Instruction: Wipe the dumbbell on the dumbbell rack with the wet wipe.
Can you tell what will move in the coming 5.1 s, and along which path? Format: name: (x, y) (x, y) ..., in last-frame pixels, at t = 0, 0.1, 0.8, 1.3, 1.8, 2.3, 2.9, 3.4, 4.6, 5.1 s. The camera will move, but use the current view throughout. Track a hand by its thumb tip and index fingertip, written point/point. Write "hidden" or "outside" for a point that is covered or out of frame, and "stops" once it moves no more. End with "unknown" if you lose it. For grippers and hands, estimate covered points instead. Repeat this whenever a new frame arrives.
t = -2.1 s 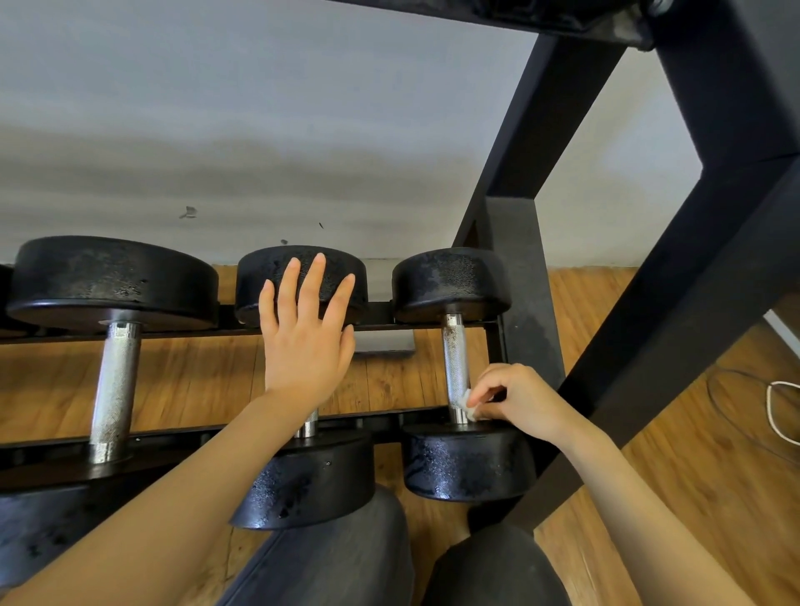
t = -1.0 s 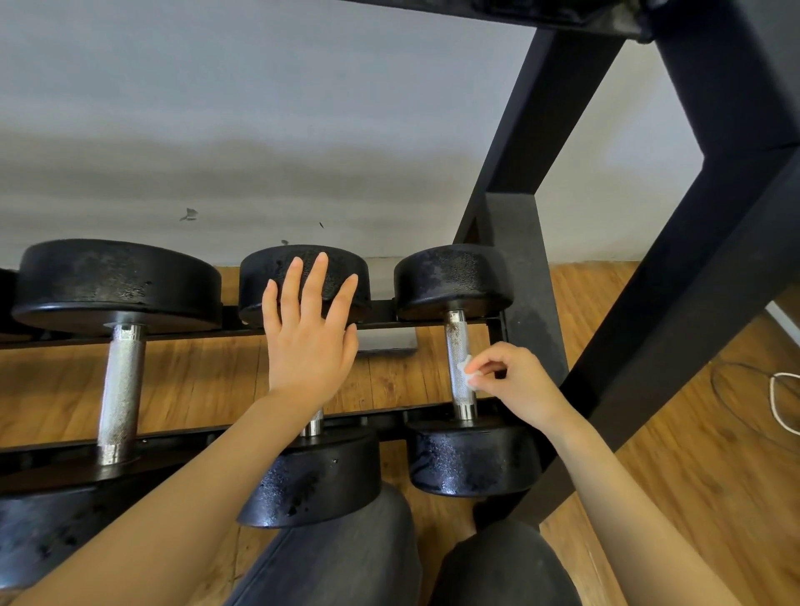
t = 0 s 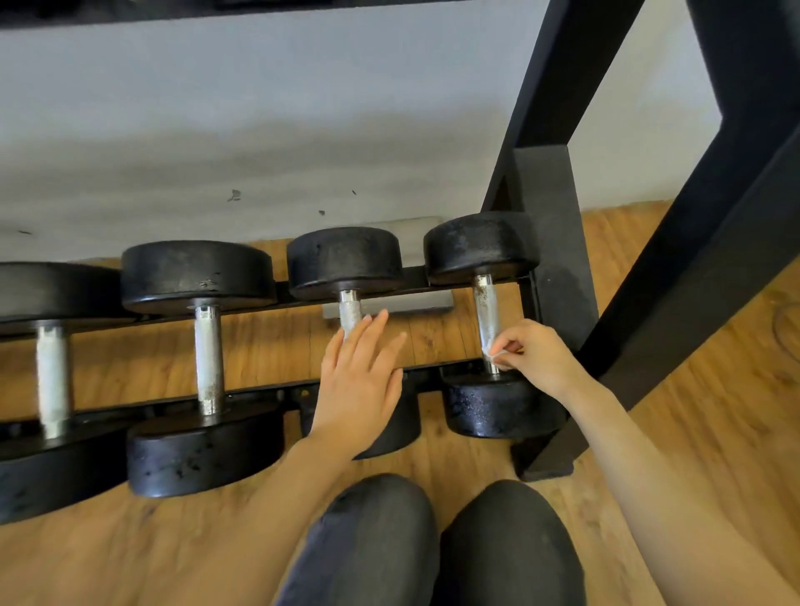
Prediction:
small white wet wipe: (498, 361) (496, 348) (539, 384) (527, 408) (505, 399) (458, 404) (454, 416) (429, 404) (355, 302) (349, 300)
left hand: (394, 365)/(394, 335) (398, 383)/(398, 354) (403, 397)/(404, 368) (400, 404)/(403, 371) (398, 404)/(400, 372) (400, 402)/(402, 371) (398, 400)/(401, 369) (370, 397)/(369, 369) (328, 404)/(333, 376) (328, 405)/(335, 380)
right hand: (494, 360)/(491, 358) (499, 354)/(496, 352) (539, 394)/(533, 393) (521, 410)/(530, 394) (503, 403)/(507, 394) (464, 428)/(460, 399) (453, 415)/(452, 400) (428, 408)/(428, 390) (361, 303)/(360, 292) (357, 306)/(356, 292)

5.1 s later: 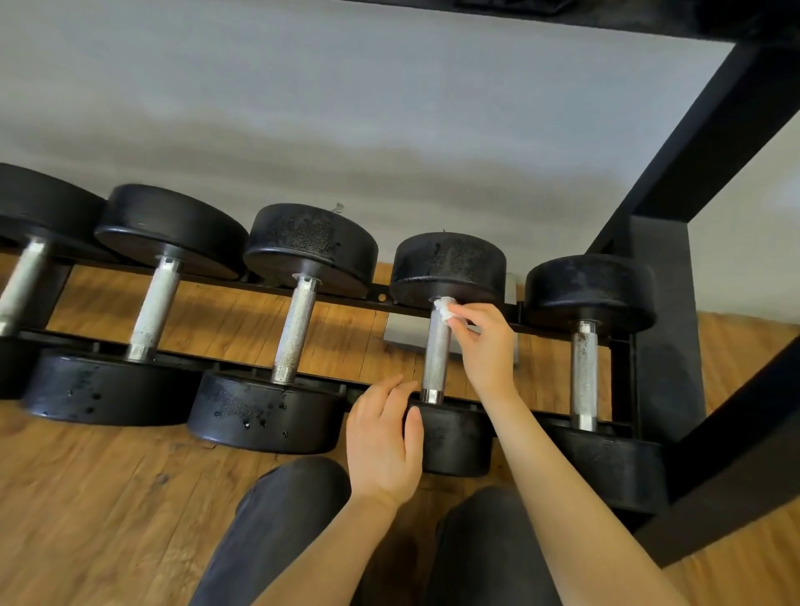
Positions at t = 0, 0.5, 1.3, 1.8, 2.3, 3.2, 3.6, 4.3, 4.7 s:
left hand: (407, 402)/(413, 383) (410, 402)/(414, 379) (310, 357)/(301, 323) (308, 366)/(294, 324) (309, 365)/(299, 309) stops
right hand: (452, 317)/(453, 304) (450, 319)/(449, 307) (451, 320)/(451, 308) (447, 320)/(448, 306) (456, 325)/(457, 310) (450, 333)/(448, 315) (450, 332)/(446, 315) (451, 322)/(452, 306) (448, 330)/(444, 312)

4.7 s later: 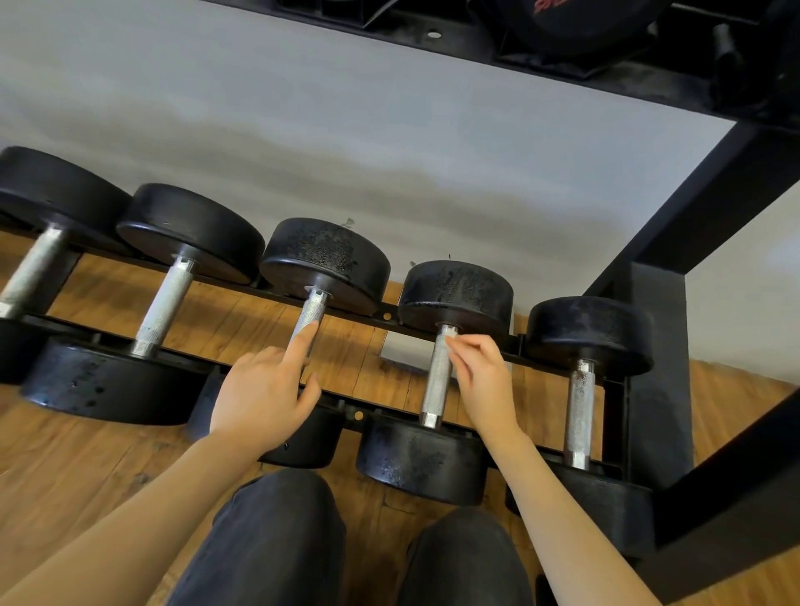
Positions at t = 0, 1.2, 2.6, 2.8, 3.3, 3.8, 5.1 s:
small white wet wipe: (448, 337) (439, 334) (426, 348) (421, 370) (427, 356) (435, 355) (444, 365)
left hand: (311, 380)/(309, 324) (315, 371)/(306, 323) (315, 370)/(301, 325) (315, 371)/(302, 326) (314, 372)/(303, 323) (313, 375)/(306, 325) (305, 395)/(304, 382)
right hand: (452, 356)/(449, 338) (447, 360)/(438, 330) (428, 357)/(424, 345) (421, 374)/(418, 368) (428, 364)/(423, 357) (441, 371)/(435, 356) (447, 374)/(444, 359)

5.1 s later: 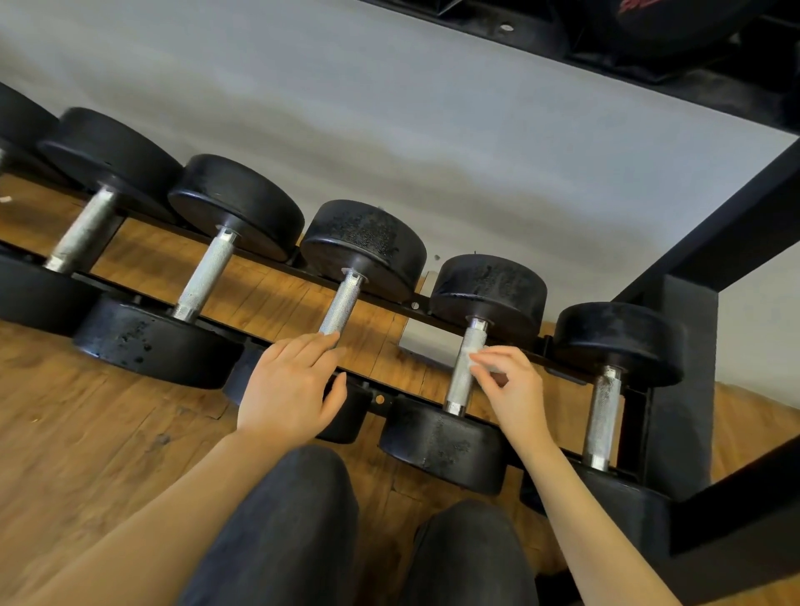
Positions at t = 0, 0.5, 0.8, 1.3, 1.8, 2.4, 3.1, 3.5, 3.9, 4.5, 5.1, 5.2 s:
small white wet wipe: (472, 357) (481, 369) (478, 377) (476, 390) (476, 395) (466, 401) (451, 399) (448, 395) (452, 399) (462, 379) (460, 406) (467, 391)
left hand: (340, 373)/(337, 361) (341, 373)/(339, 350) (342, 372)/(339, 352) (330, 387)/(327, 364) stops
right hand: (475, 367)/(473, 352) (482, 370)/(481, 355) (478, 376)/(477, 365) (475, 391)/(474, 379) (474, 394)/(473, 382) (463, 402)/(462, 393) (452, 402)/(444, 390) (442, 391)/(426, 373) (448, 396)/(426, 359) (465, 385)/(455, 375) (463, 412)/(452, 404) (469, 394)/(457, 385)

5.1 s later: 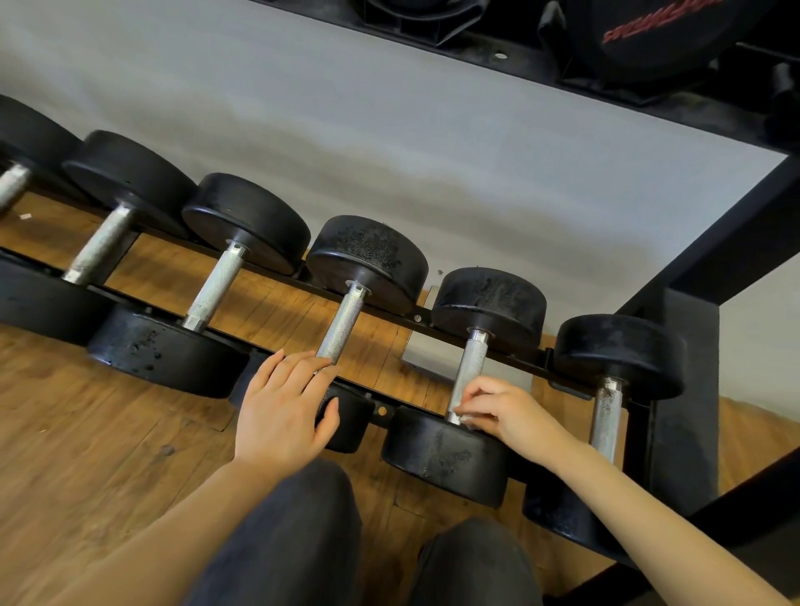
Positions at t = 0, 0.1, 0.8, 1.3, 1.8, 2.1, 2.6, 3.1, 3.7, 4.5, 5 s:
small white wet wipe: (461, 416) (468, 402) (374, 337) (346, 301) (350, 303) (345, 304) (352, 300) (357, 298) (352, 305) (340, 307) (344, 292)
left hand: (334, 397)/(331, 376) (333, 397)/(332, 375) (325, 383)/(322, 352) (316, 380)/(307, 353) (318, 381)/(309, 368) stops
right hand: (464, 422)/(453, 414) (469, 404)/(458, 396) (375, 339)/(364, 329) (350, 318)/(344, 301) (354, 319)/(347, 301) (353, 328)/(345, 305) (359, 326)/(352, 299) (363, 323)/(356, 300) (357, 318)/(352, 298) (350, 332)/(340, 308) (357, 323)/(344, 295)

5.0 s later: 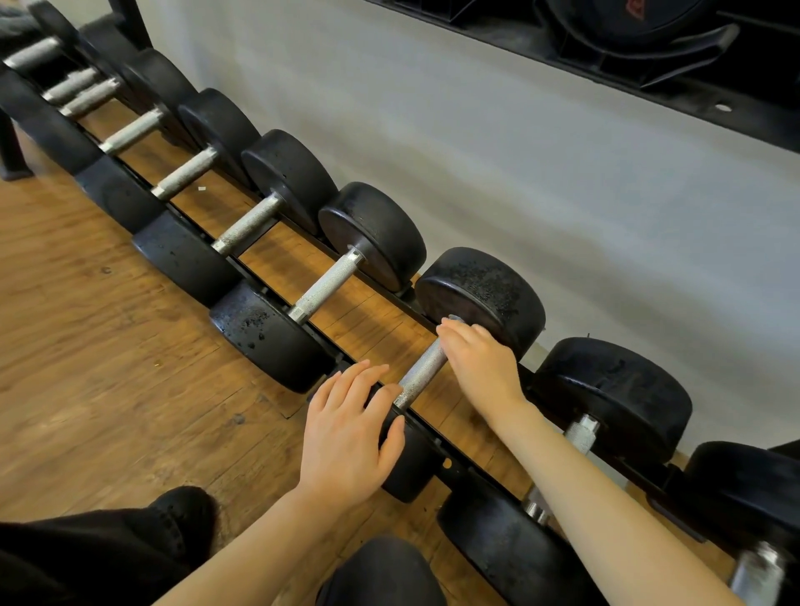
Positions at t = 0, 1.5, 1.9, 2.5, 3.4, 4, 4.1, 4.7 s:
small white wet wipe: (444, 325) (431, 366) (428, 371) (427, 357) (427, 361) (441, 364) (436, 368) (434, 377)
right hand: (448, 361)/(444, 329) (419, 360)/(410, 346) (416, 369)/(405, 354) (429, 364)/(421, 348) (429, 371)/(424, 351) (442, 372)/(438, 352) (438, 377)/(433, 356) (433, 385)/(428, 360)

